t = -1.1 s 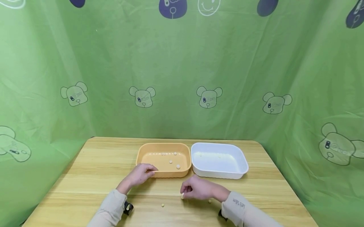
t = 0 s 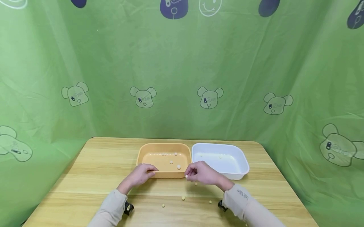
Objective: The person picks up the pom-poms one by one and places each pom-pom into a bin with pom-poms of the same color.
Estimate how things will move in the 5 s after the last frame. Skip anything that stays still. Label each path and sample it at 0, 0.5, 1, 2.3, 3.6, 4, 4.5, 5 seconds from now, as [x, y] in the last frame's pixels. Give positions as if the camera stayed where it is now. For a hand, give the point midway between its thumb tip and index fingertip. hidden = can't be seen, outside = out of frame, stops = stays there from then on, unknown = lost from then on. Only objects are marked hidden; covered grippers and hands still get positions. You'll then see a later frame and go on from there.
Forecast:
small pale pink pom-pom: [187, 176] [187, 167] [187, 160] [184, 154] hidden hidden hidden hidden
left hand: [166, 172] [166, 172] [166, 172] [166, 172] [166, 172] [166, 172] [169, 171] [175, 181]
right hand: [195, 177] [196, 168] [195, 161] [192, 155] [192, 152] [195, 152] [206, 154] [226, 162]

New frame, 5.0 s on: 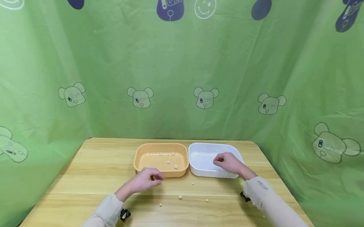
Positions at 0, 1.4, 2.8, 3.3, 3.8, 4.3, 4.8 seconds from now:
small yellow pom-pom: [160, 204] [160, 205] [172, 197] [183, 174] [189, 163] [195, 158] [197, 157]
left hand: [172, 180] [171, 205] [181, 196] [193, 174] [199, 163] [204, 159] [206, 157]
right hand: [222, 161] [234, 171] stops

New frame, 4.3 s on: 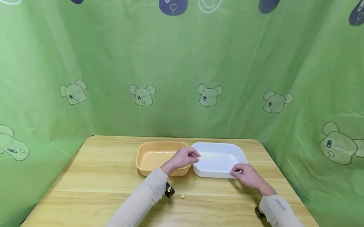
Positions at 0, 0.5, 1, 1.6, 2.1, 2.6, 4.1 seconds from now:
left hand: [208, 158] [209, 157] [210, 154] [211, 155] [210, 155] [205, 155] [191, 193]

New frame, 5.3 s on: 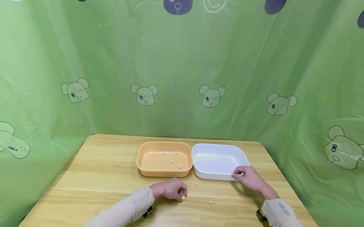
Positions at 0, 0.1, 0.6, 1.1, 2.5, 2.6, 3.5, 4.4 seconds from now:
larger yellow pom-pom: [184, 197] [184, 197] [184, 198] [186, 198] [194, 180] [195, 179] [199, 165] [201, 158]
left hand: [192, 198] [192, 198] [193, 199] [195, 198] [203, 182] [204, 180] [209, 166] [210, 158]

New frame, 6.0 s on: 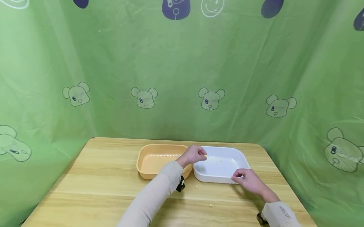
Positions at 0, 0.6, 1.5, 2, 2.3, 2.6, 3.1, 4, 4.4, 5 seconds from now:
larger yellow pom-pom: [205, 156] [208, 158] [206, 158] [200, 165] stops
left hand: [215, 157] [217, 159] [216, 158] [211, 157] [208, 161] [206, 167] [205, 180] [205, 185] [203, 187] [203, 189]

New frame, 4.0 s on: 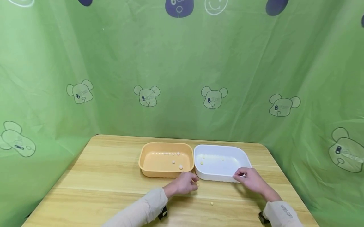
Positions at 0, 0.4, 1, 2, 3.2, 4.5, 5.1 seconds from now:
small yellow pom-pom: [198, 185] [198, 185] [198, 185] [197, 189] [200, 190] [204, 183] [204, 173]
left hand: [207, 184] [204, 185] [205, 188] [206, 190] [209, 191] [213, 183] [214, 173]

